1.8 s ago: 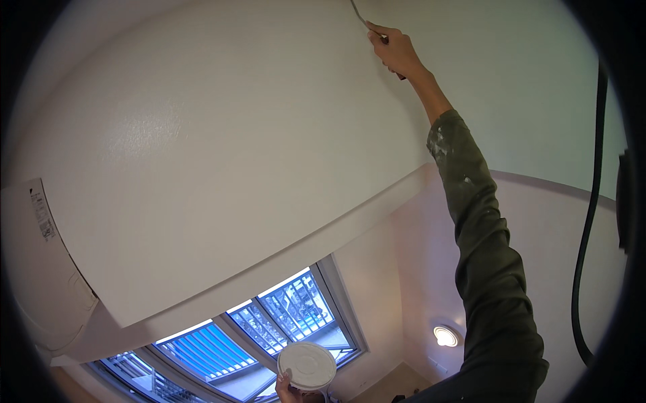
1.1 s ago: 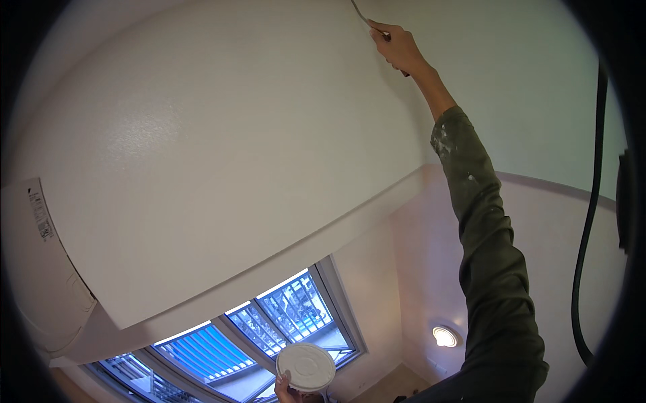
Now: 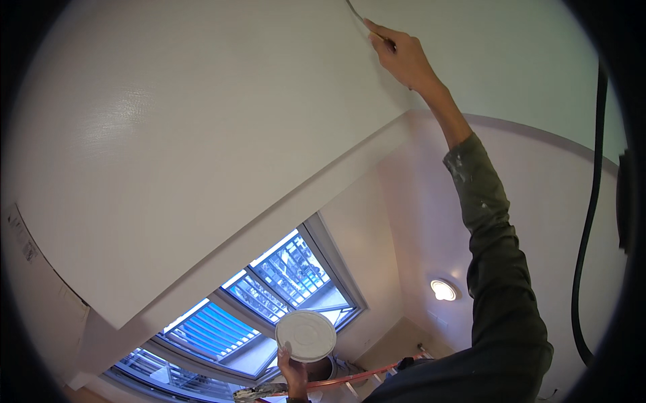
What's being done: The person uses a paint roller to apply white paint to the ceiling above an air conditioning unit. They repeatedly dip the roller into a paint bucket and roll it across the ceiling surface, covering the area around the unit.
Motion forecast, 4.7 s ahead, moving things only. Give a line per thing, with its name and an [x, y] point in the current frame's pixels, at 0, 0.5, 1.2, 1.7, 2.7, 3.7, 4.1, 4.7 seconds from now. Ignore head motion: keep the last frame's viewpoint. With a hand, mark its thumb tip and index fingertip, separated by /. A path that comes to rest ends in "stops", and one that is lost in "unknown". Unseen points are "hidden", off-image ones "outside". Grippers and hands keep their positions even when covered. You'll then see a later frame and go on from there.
small paint roller: [359, 16] [391, 100] [401, 146] [400, 122] [398, 165] outside outside outside
right hand: [375, 41]/[370, 24] [413, 133]/[408, 111] [419, 182]/[415, 161] [411, 153]/[408, 132] [410, 203]/[410, 181] [356, 18]/[351, 3] outside outside

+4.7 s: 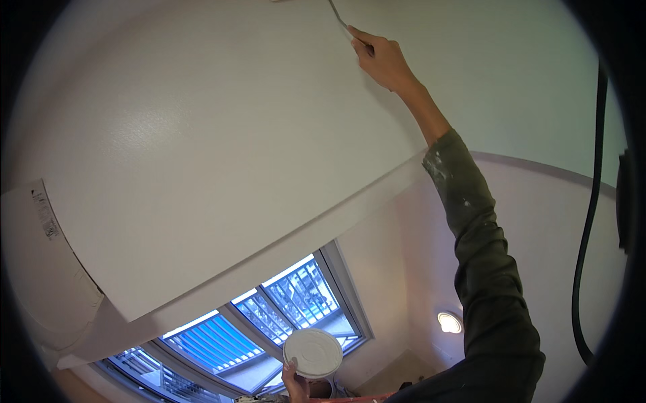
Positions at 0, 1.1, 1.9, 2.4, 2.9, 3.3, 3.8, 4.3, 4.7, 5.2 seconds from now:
small paint roller: [340, 20] [399, 211] [378, 91] [338, 7] [303, 11] [316, 43] [365, 180] [378, 235] [358, 223] [318, 100]
right hand: [355, 44]/[351, 32] [411, 251]/[411, 229] [395, 128]/[393, 107] [354, 26]/[351, 16] [320, 29]/[316, 15] [335, 72]/[333, 55] [379, 225]/[378, 199] [389, 279]/[387, 256] [371, 265]/[369, 242] [335, 144]/[332, 119]

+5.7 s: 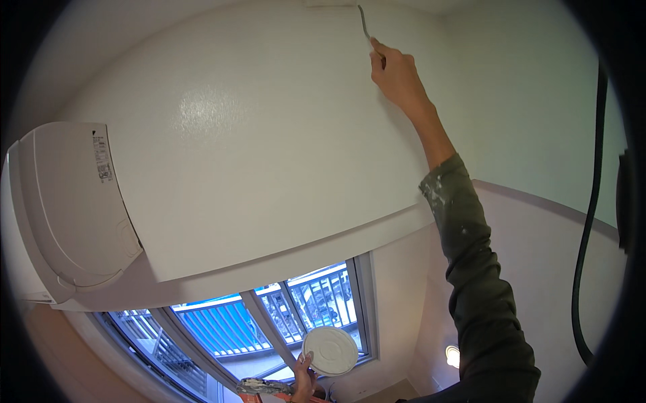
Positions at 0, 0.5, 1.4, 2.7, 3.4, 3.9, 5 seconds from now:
small paint roller: [365, 30] [379, 69] [401, 249] [360, 146] [325, 34] [321, 30] [372, 258]
right hand: [376, 56]/[375, 43] [387, 99]/[387, 83] [403, 291]/[407, 268] [370, 200]/[369, 169] [338, 67]/[337, 48] [338, 61]/[337, 43] [375, 305]/[378, 278]

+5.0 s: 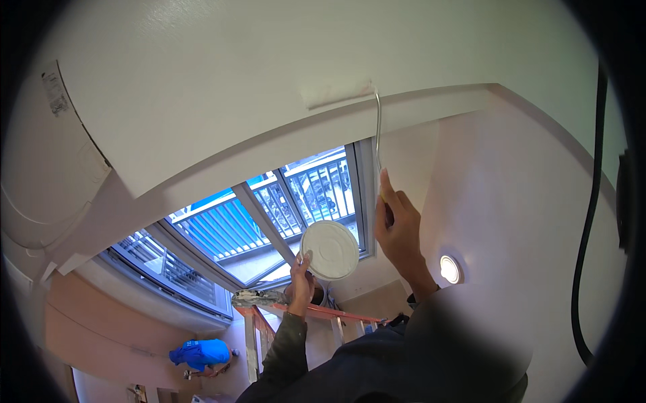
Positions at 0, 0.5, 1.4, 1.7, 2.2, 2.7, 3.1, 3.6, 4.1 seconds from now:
small paint roller: [378, 141] [356, 161] outside outside hidden outside [309, 20] [342, 151] [313, 178]
right hand: [379, 199]/[385, 166] [360, 219]/[363, 192] [322, 59]/[322, 21] outside outside outside [320, 88]/[320, 48] [345, 205]/[346, 175] [321, 231]/[320, 205]

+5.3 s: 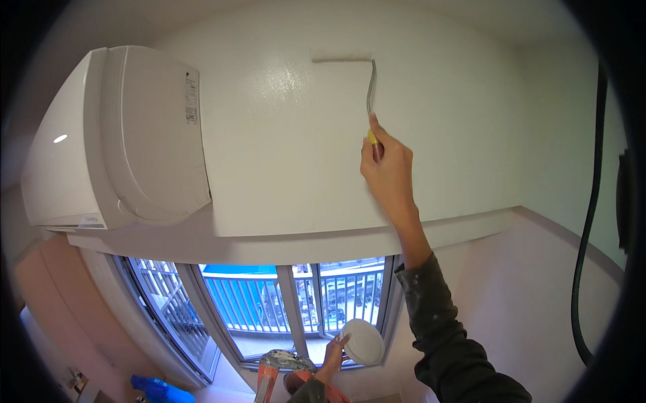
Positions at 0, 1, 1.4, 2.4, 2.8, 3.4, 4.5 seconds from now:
small paint roller: [368, 99] [360, 25] [368, 61] [370, 281] [343, 272] [335, 183] [320, 30]
right hand: [371, 141]/[375, 116] [365, 59]/[367, 42] [371, 103]/[375, 79] [360, 326]/[367, 303] [338, 318]/[343, 295] [332, 238]/[337, 206] [322, 64]/[328, 45]

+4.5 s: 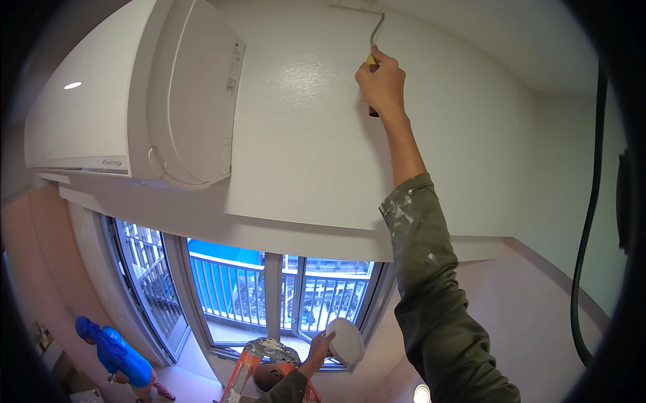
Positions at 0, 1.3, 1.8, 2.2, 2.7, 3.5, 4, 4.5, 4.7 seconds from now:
small paint roller: [372, 36] [346, 256] [317, 278] [308, 271] [309, 221] [328, 68] [335, 32] [332, 71] [325, 125]
right hand: [367, 69]/[375, 53] [331, 302]/[342, 277] [305, 323]/[313, 302] [294, 316]/[302, 294] [290, 270]/[301, 243] [315, 111]/[329, 88] [325, 67]/[337, 47] [318, 114]/[331, 88] [310, 174]/[323, 145]

